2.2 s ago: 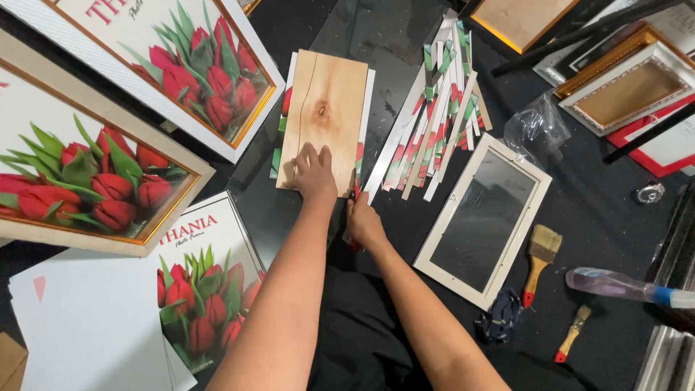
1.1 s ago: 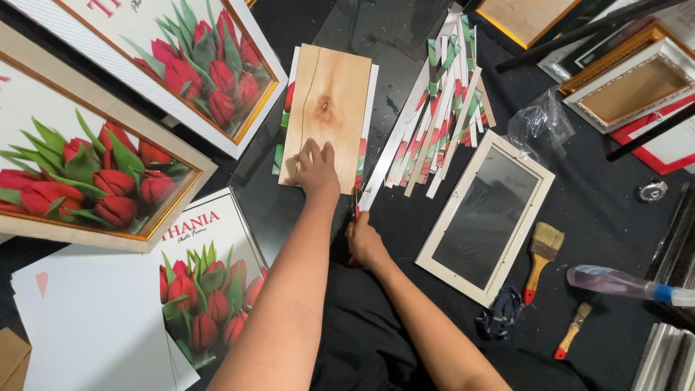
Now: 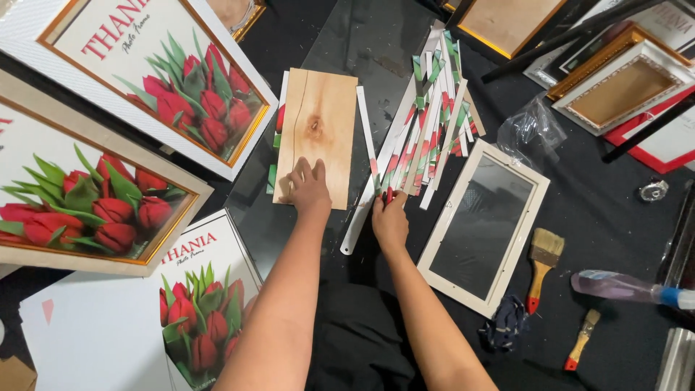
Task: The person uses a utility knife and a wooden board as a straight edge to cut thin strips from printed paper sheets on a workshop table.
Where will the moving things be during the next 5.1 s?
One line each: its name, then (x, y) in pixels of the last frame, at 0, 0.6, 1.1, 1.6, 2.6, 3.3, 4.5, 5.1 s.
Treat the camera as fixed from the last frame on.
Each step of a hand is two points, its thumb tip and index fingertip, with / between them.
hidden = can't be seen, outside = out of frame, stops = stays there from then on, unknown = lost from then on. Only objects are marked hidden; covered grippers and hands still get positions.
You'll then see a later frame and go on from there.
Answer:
wooden board: (316, 138) (316, 135) (319, 135) (378, 121) (384, 156) (382, 163) (353, 198) (336, 165)
red utility knife: (389, 199) (398, 246) stops
tulip-printed paper sheets: (278, 136) (278, 136) (278, 136) (349, 134) (457, 181) (441, 180) (399, 200) (384, 170)
left hand: (325, 204)/(318, 165) (328, 200)/(318, 160) (320, 198)/(323, 156) (345, 182)/(325, 149) (345, 145)/(344, 143) (326, 161)/(326, 158) (312, 230)/(307, 227) (298, 209)/(292, 207)
right hand: (379, 200)/(393, 196) (350, 191)/(355, 180) (349, 176)/(353, 179) (413, 156)/(419, 155) (445, 170)/(480, 171) (405, 185)/(409, 172) (379, 196)/(383, 197) (364, 177)/(381, 160)

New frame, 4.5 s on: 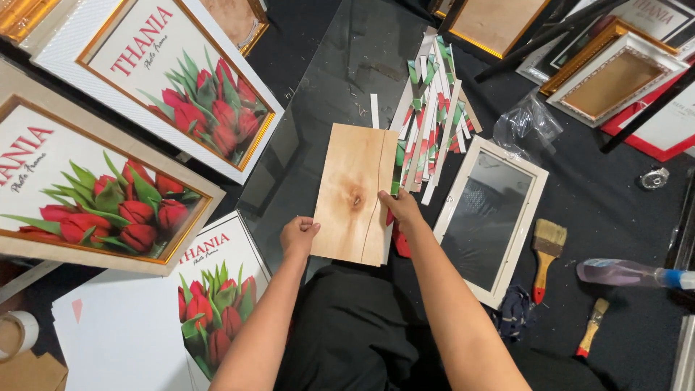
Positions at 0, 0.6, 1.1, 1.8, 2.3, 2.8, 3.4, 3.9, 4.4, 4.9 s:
wooden board: (355, 194) (337, 163) (317, 162) (318, 156) stops
red utility knife: (401, 242) (401, 242) (401, 242) (401, 242) (401, 242) (390, 210) (373, 154) (338, 102) (332, 106) (334, 136)
tulip-printed paper sheets: (395, 189) (378, 160) (353, 140) (350, 135) (346, 151) stops
left hand: (317, 226)/(312, 223) (303, 206)/(298, 205) (284, 197)/(280, 199) (320, 205)/(304, 172) (326, 216)/(321, 177) (322, 213)/(322, 168) (316, 212)/(322, 167) (309, 214)/(323, 167) stops
right hand: (380, 192)/(384, 193) (364, 173)/(379, 156) (342, 167)/(356, 154) (343, 165)/(358, 153) (356, 158)/(369, 143) (383, 226)/(401, 206) (371, 168)/(376, 161) (351, 131)/(358, 111) (346, 133)/(351, 110) (347, 163)/(351, 140)

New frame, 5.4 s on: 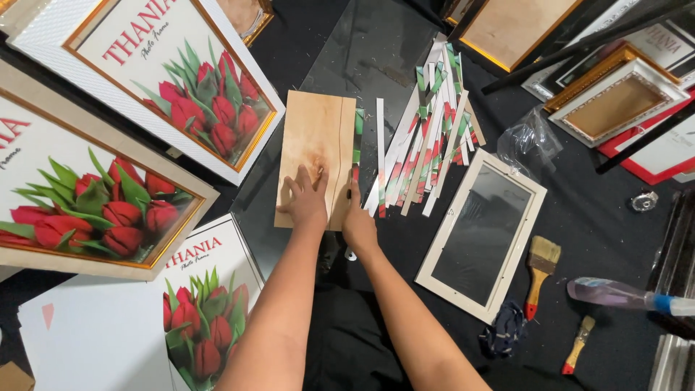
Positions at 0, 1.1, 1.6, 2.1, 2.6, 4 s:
red utility knife: (351, 193) (352, 132) (350, 173) (362, 134) (355, 126) (358, 126)
right hand: (351, 213)/(354, 184) (354, 144)/(358, 123) (351, 187)/(354, 162) (359, 146)/(366, 122) (353, 138)/(357, 117) (357, 137)/(360, 114)

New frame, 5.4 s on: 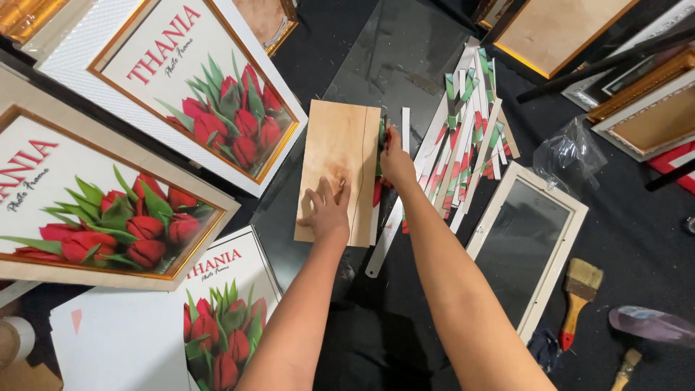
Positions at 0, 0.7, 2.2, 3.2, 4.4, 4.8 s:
red utility knife: (387, 139) (377, 174) (393, 142) (373, 198) (374, 191) (389, 157)
right hand: (386, 152)/(392, 128) (373, 193)/(384, 163) (392, 158)/(398, 133) (371, 217)/(376, 187) (373, 207)/(374, 182) (383, 169)/(391, 146)

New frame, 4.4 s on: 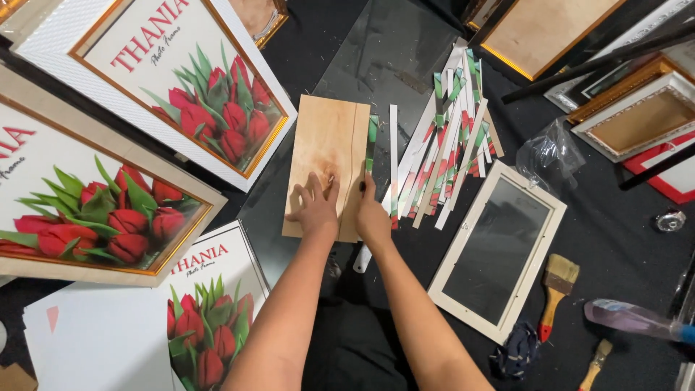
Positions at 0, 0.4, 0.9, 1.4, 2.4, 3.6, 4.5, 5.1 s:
red utility knife: (364, 186) (379, 152) (370, 139) (378, 202) (376, 131) (374, 141) (374, 156) (368, 151)
right hand: (363, 201)/(364, 177) (373, 164)/(381, 141) (368, 150)/(373, 129) (373, 212)/(378, 189) (378, 144)/(385, 120) (371, 151)/(378, 130) (372, 169)/(379, 147) (362, 162)/(370, 142)

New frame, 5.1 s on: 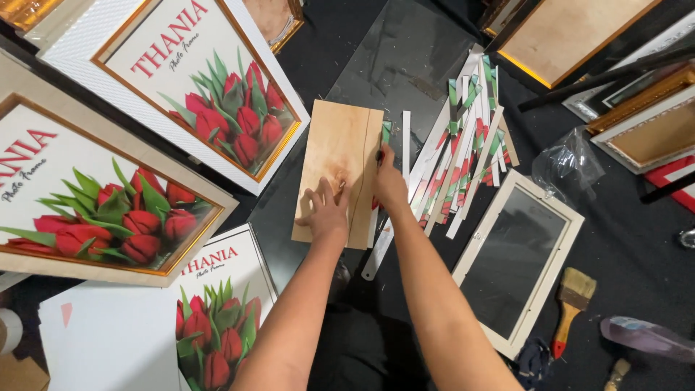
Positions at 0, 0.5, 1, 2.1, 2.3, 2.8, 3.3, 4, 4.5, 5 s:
red utility knife: (380, 157) (403, 164) (394, 145) (387, 143) (382, 139) (378, 195) (382, 137) (397, 179) (404, 147) (409, 147)
right hand: (375, 168)/(382, 148) (391, 177)/(409, 153) (387, 156)/(399, 133) (386, 154)/(391, 131) (380, 151)/(386, 128) (374, 206)/(380, 184) (381, 148)/(388, 127) (388, 191)/(400, 169) (385, 159)/(414, 136) (394, 159)/(419, 130)

